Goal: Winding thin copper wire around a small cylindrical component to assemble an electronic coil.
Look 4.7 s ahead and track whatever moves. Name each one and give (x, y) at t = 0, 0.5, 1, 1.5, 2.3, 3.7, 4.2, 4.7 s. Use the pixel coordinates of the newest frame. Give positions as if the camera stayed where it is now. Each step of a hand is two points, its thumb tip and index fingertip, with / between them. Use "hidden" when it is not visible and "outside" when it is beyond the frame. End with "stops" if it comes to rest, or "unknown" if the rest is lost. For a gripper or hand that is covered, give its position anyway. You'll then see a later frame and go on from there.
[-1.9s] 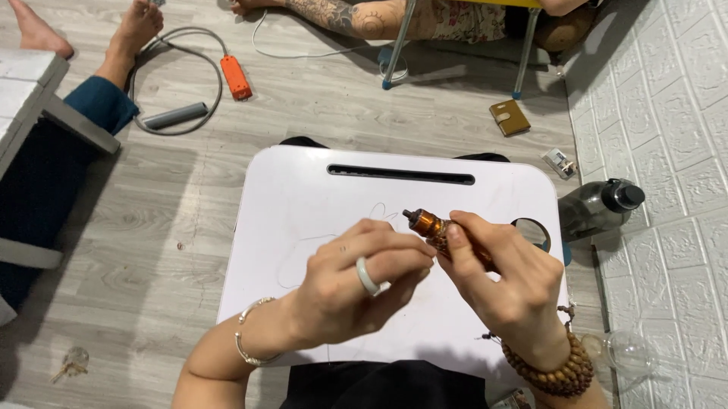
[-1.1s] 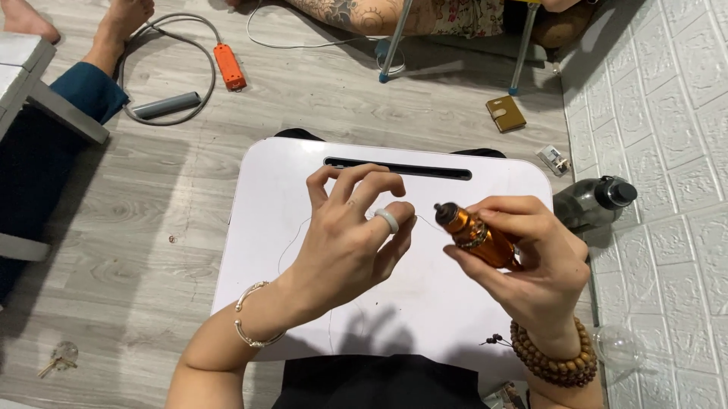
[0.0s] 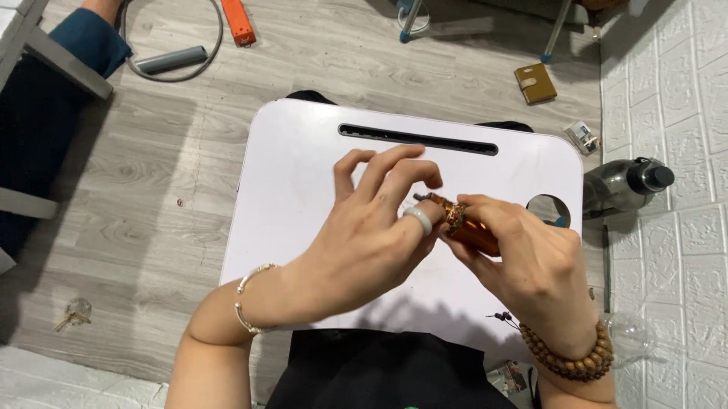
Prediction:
copper-wound cylindrical component with black tip: (464, 224) (472, 221) (501, 229) (507, 226) (504, 233) (505, 235) (501, 235) (501, 229)
thin copper wire: (444, 231) (419, 232) (429, 225) (442, 219) (441, 243) (449, 241) (455, 258) (444, 249)
left hand: (439, 218)/(426, 217) (438, 223)/(434, 215) (447, 256)/(446, 207) (422, 228)/(443, 222) (415, 240)/(436, 193) (440, 262)/(452, 255) (449, 271)/(458, 260) (433, 292)/(454, 255)
right hand: (448, 232)/(473, 203) (453, 228)/(477, 208) (474, 236)/(509, 220) (481, 233)/(519, 218) (483, 247)/(516, 224) (479, 238)/(506, 236) (478, 243)/(510, 235) (474, 231)/(502, 230)

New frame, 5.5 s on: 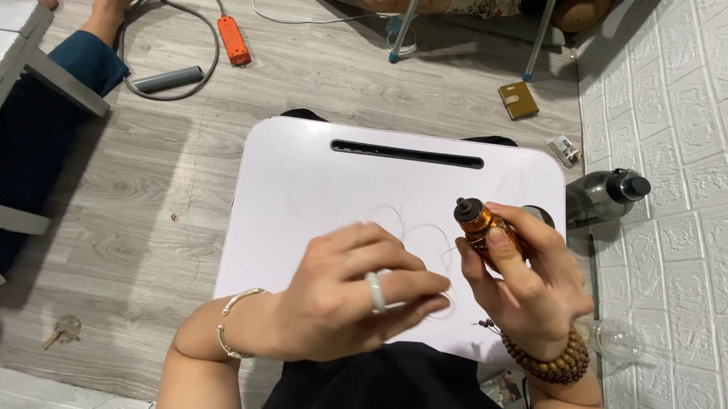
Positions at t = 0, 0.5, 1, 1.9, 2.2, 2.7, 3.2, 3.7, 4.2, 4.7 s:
copper-wound cylindrical component with black tip: (486, 234) (469, 239) (484, 233) (467, 237) (467, 236) (462, 249) (454, 255) (459, 250) stops
thin copper wire: (435, 256) (433, 283) (457, 271) (431, 248) (418, 251) (418, 271) (419, 272) (420, 285) (438, 282) (441, 293)
left hand: (443, 299)/(439, 287) (419, 273)/(433, 268) (463, 315)/(446, 248) (456, 282)/(475, 282) (462, 333)/(466, 339) (463, 312)/(482, 322) (433, 253)/(437, 298) (427, 253)/(427, 210) (419, 257)/(416, 252) (426, 262)/(420, 254)
right hand: (459, 239)/(483, 235) (447, 249)/(472, 236) (468, 252)/(501, 229) (448, 246)/(477, 224) (444, 246)/(473, 220) (442, 270)/(463, 238) (440, 280)/(454, 246) (446, 270)/(464, 239) stops

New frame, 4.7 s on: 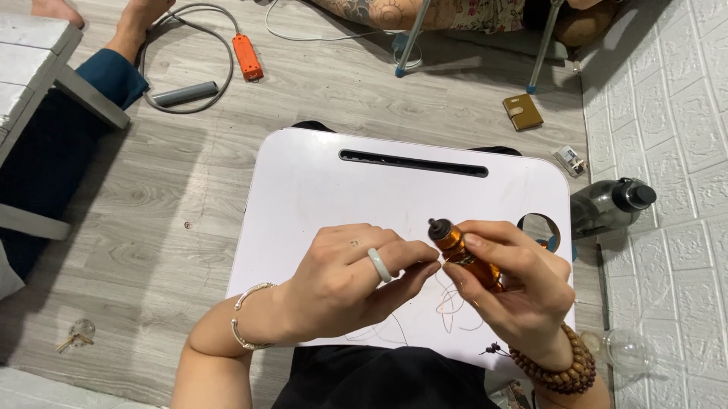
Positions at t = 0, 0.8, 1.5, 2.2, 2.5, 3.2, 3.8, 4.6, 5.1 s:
copper-wound cylindrical component with black tip: (466, 257) (478, 247) (479, 230) (486, 217) (484, 217) (505, 228) (514, 226) (474, 233) (465, 235)
thin copper wire: (447, 295) (437, 285) (439, 264) (463, 261) (454, 261) (449, 243) (439, 219) (435, 250) (454, 270)
left hand: (432, 264)/(426, 257) (439, 314)/(397, 310) (425, 260)/(403, 269) (441, 290)/(467, 254) (467, 295)/(456, 246) (439, 261)/(448, 220) (426, 238)/(427, 226) (430, 272)/(450, 269) (427, 292)/(450, 283)
right hand: (447, 272)/(467, 244) (456, 253)/(477, 244) (455, 235)/(481, 221) (465, 220)/(489, 204) (462, 219)/(483, 209) (484, 233)/(521, 222) (502, 243)/(535, 221) (459, 252)/(482, 223) (453, 254)/(469, 226)

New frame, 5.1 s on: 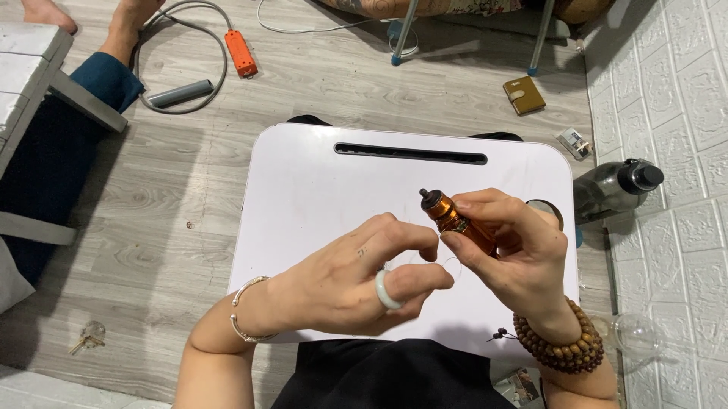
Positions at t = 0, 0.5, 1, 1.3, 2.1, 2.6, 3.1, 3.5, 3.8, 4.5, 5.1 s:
copper-wound cylindrical component with black tip: (458, 225) (471, 233) (472, 241) (474, 264) (484, 250) (469, 246) (472, 266) (466, 296) (441, 287) (461, 225) (467, 227)
thin copper wire: (447, 261) (437, 270) (447, 285) (442, 286) (434, 267) (431, 291) (406, 305) (396, 301) (382, 281) (408, 231) (434, 259)
left hand: (421, 285)/(441, 275) (411, 254)/(426, 243) (432, 274)/(437, 262) (429, 269)/(435, 254) (422, 255)/(425, 248) (435, 271)/(426, 268) (424, 279)/(419, 276) (413, 284)/(411, 281) (409, 266)/(401, 264) (425, 243)/(418, 244) (431, 258)/(424, 263)
right hand: (447, 245)/(462, 216) (456, 253)/(480, 221) (462, 265)/(484, 233) (460, 289)/(482, 257) (465, 265)/(495, 246) (446, 259)/(476, 242) (455, 293)/(481, 266) (452, 324)/(470, 285) (433, 301)/(441, 287) (449, 234)/(463, 211) (445, 234)/(487, 220)

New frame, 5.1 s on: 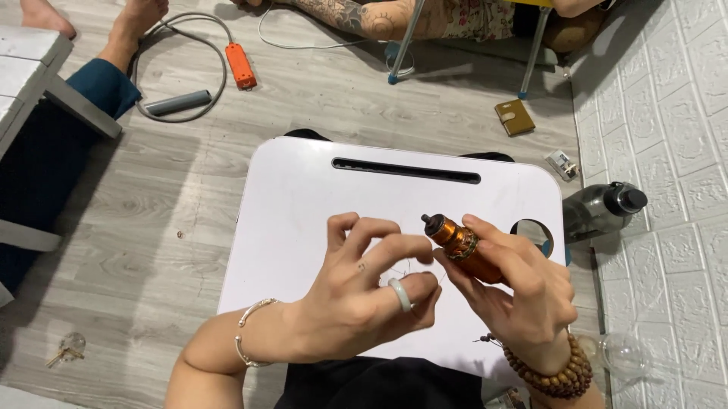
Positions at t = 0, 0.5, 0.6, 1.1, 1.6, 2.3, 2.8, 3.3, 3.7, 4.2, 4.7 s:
copper-wound cylindrical component with black tip: (464, 248) (447, 260) (449, 262) (437, 281) (438, 272) (452, 268) (466, 256) (466, 253) (462, 265) (464, 252) (465, 253)
thin copper wire: (432, 278) (444, 315) (447, 316) (439, 347) (425, 319) (433, 309) (415, 278) (418, 256) (408, 248) (408, 244) (430, 301)
left hand: (429, 276)/(422, 282) (434, 319)/(429, 328) (430, 328)/(422, 335) (431, 358)/(422, 360) (414, 346)/(408, 353) (409, 345)/(399, 337) (393, 295)/(382, 297) (399, 263)/(393, 266) (412, 244)/(403, 246) (407, 246)/(404, 245) (409, 329)/(405, 328)
right hand: (443, 254)/(484, 241) (444, 262)/(458, 269) (442, 263)/(457, 273) (430, 292)/(439, 306) (422, 278)/(417, 294) (434, 271)/(441, 280) (435, 262)/(456, 263) (450, 275)/(483, 237) (452, 295)/(475, 242) (477, 258)/(476, 224) (473, 267)/(478, 225)

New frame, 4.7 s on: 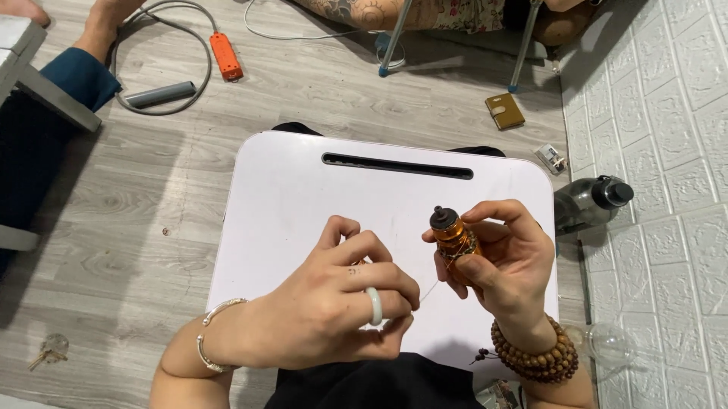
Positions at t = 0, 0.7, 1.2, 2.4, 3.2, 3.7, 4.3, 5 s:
copper-wound cylindrical component with black tip: (458, 247) (471, 272) (474, 280) (481, 283) (440, 292) (423, 276) (422, 267) (448, 246)
thin copper wire: (423, 297) (412, 277) (416, 267) (418, 280) (409, 267) (413, 253) (420, 235) (428, 214)
left hand: (402, 325)/(398, 325) (393, 288)/(391, 290) (392, 275)/(393, 271) (395, 283)/(399, 282) (411, 274)/(400, 272) (412, 254)/(407, 253) (405, 255)/(394, 262) (427, 300)/(409, 285)
right hand: (467, 261)/(472, 218) (490, 254)/(441, 249) (491, 273)/(454, 254) (482, 284)/(452, 277) (424, 318)/(443, 249) (406, 288)/(410, 246) (399, 267)/(395, 233) (420, 263)/(436, 261)

